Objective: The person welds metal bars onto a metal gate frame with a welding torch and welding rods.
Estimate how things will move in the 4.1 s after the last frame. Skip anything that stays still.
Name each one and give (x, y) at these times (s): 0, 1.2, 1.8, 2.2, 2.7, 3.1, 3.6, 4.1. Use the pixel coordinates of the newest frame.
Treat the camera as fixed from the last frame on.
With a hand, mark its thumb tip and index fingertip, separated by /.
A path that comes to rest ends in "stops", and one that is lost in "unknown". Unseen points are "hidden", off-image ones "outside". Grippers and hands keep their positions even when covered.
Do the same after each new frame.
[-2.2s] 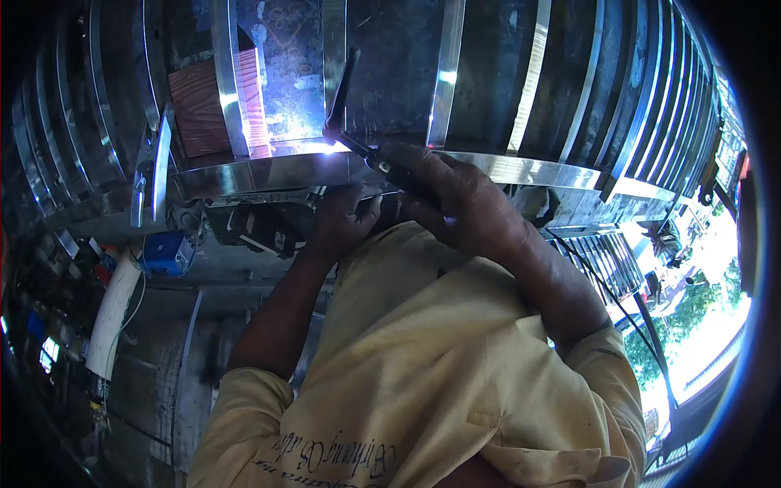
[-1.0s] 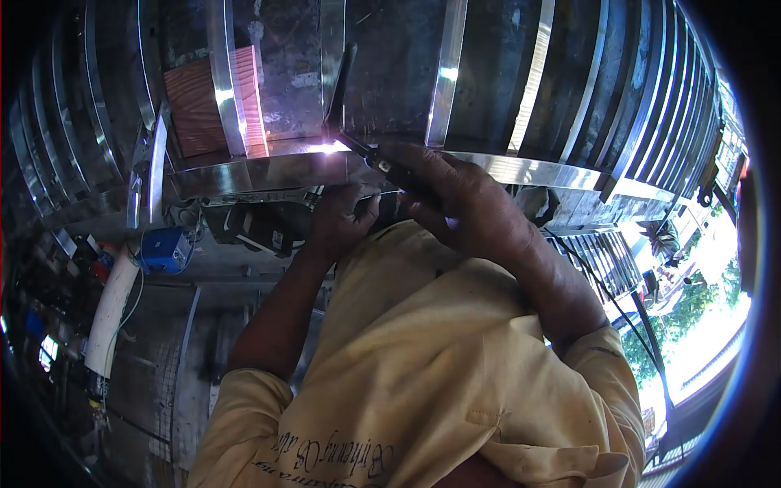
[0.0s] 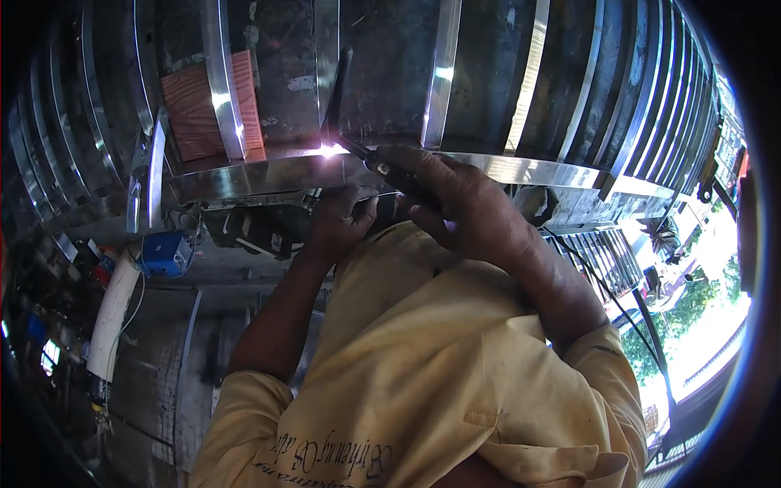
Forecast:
black TIG welding torch: (377, 163) (385, 163) (386, 165) (389, 163) (392, 161) (391, 160) (405, 148) (478, 164)
left hand: (374, 204)/(369, 191) (376, 205)/(368, 190) (376, 204)/(370, 191) (376, 204)/(370, 191) (376, 203)/(370, 191) (376, 203)/(372, 190) (373, 208)/(368, 198) (372, 154)/(367, 140)
right hand: (410, 205)/(391, 151) (412, 201)/(395, 145) (416, 203)/(398, 147) (417, 201)/(402, 148) (423, 199)/(403, 145) (422, 200)/(401, 143) (425, 198)/(418, 140) (456, 203)/(463, 146)

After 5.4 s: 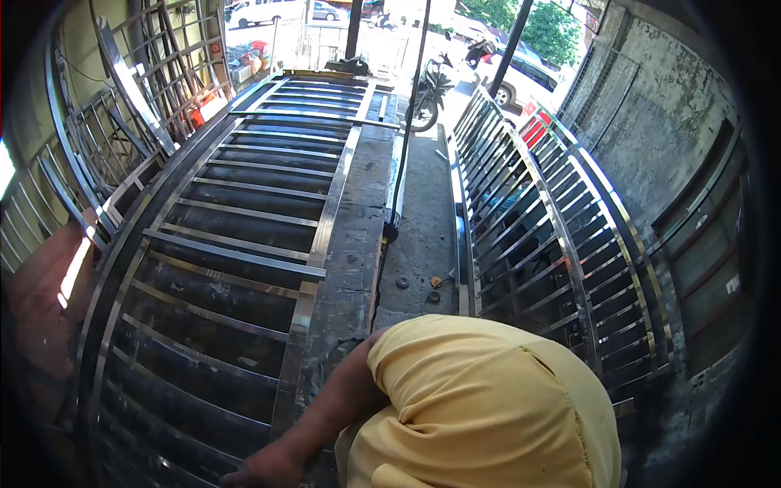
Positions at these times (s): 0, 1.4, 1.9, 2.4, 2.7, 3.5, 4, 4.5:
black TIG welding torch: (232, 481) outside outside stops
left hand: (247, 420)/(246, 423) outside outside stops
right hand: outside (241, 484)/(224, 482) (254, 485)/(236, 484) stops

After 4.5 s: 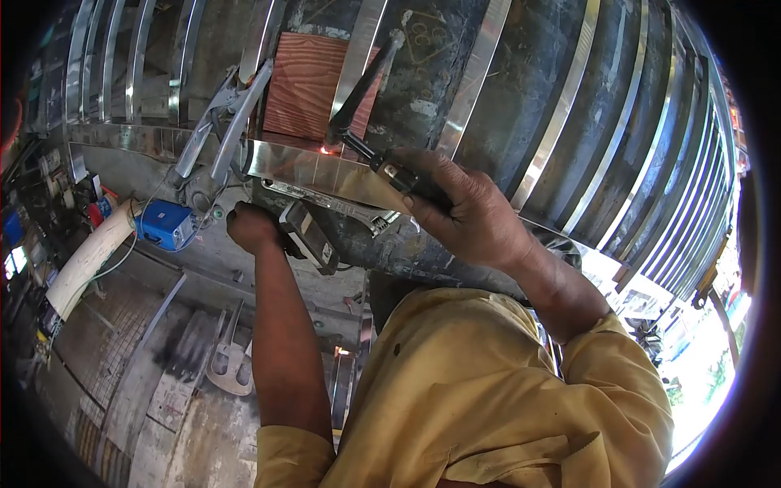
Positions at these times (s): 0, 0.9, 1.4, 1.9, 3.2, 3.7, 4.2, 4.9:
black TIG welding torch: (381, 163) (388, 161) (392, 159) (389, 162) (394, 163) (397, 164) (397, 165) (409, 158)
right hand: (415, 208)/(401, 149) (419, 205)/(406, 148) (421, 205)/(409, 144) (420, 207)/(408, 150) (428, 203)/(412, 149) (427, 206)/(413, 150) (428, 205)/(412, 152) (437, 205)/(436, 142)

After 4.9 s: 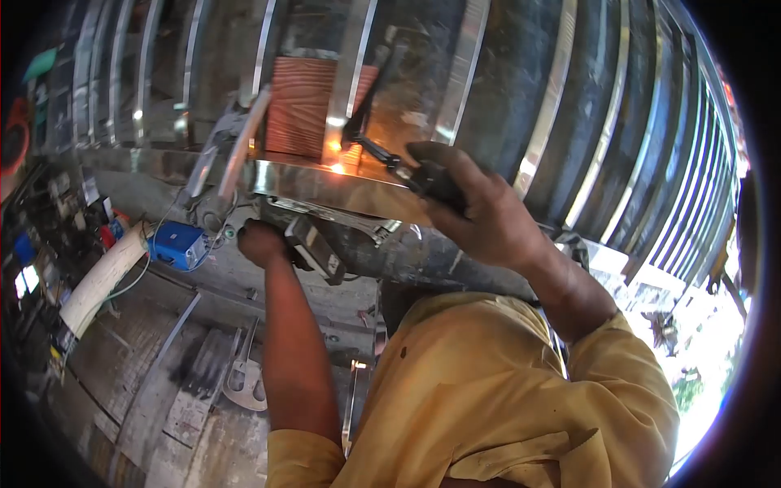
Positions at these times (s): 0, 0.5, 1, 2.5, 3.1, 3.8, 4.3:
black TIG welding torch: (398, 167) (487, 264) (559, 424) (656, 246) (630, 247) stops
left hand: (262, 225)/(260, 228) (261, 209)/(254, 212) (460, 178)/(450, 166) (443, 271)/(429, 272) (437, 276)/(424, 277) stops
right hand: (428, 209)/(422, 150) (484, 305)/(501, 247) (542, 429)/(581, 408) (658, 268)/(665, 241) (634, 269)/(638, 242) stops

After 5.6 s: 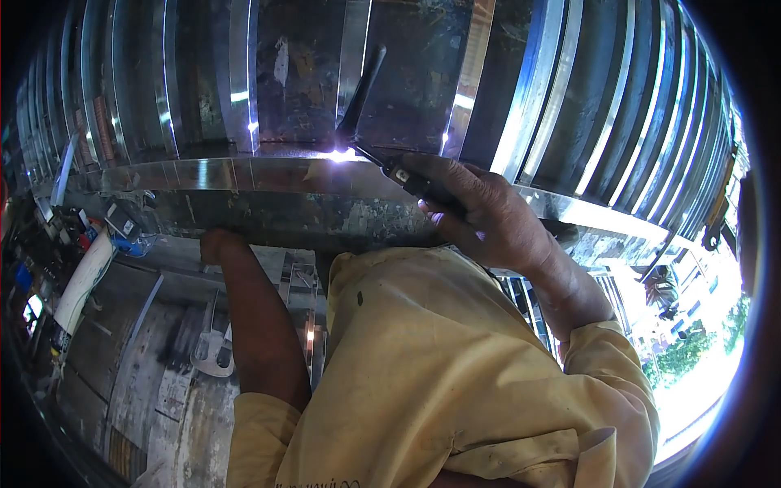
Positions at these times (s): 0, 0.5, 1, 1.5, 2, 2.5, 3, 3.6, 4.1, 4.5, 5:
black TIG welding torch: (393, 170) (394, 168) (395, 168) (397, 168) (398, 169) (399, 169) (401, 168) (408, 166) (408, 171) (411, 168) (399, 168)
right hand: (431, 209)/(410, 154) (432, 211)/(412, 157) (433, 212)/(413, 157) (435, 213)/(415, 157) (437, 210)/(416, 158) (438, 214)/(418, 162) (441, 215)/(422, 159) (445, 210)/(425, 153) (448, 213)/(427, 158) (446, 211)/(429, 155) (434, 210)/(418, 152)

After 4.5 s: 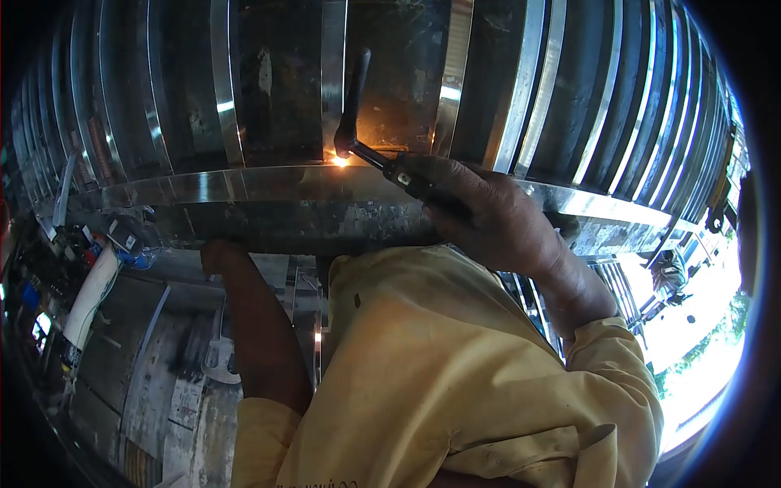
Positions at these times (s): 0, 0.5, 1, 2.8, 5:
black TIG welding torch: (395, 171) (383, 172) (376, 174) (496, 189) (500, 190)
right hand: (435, 212)/(412, 156) (422, 211)/(401, 154) (414, 212)/(391, 160) (517, 227)/(513, 185) (521, 228)/(516, 185)

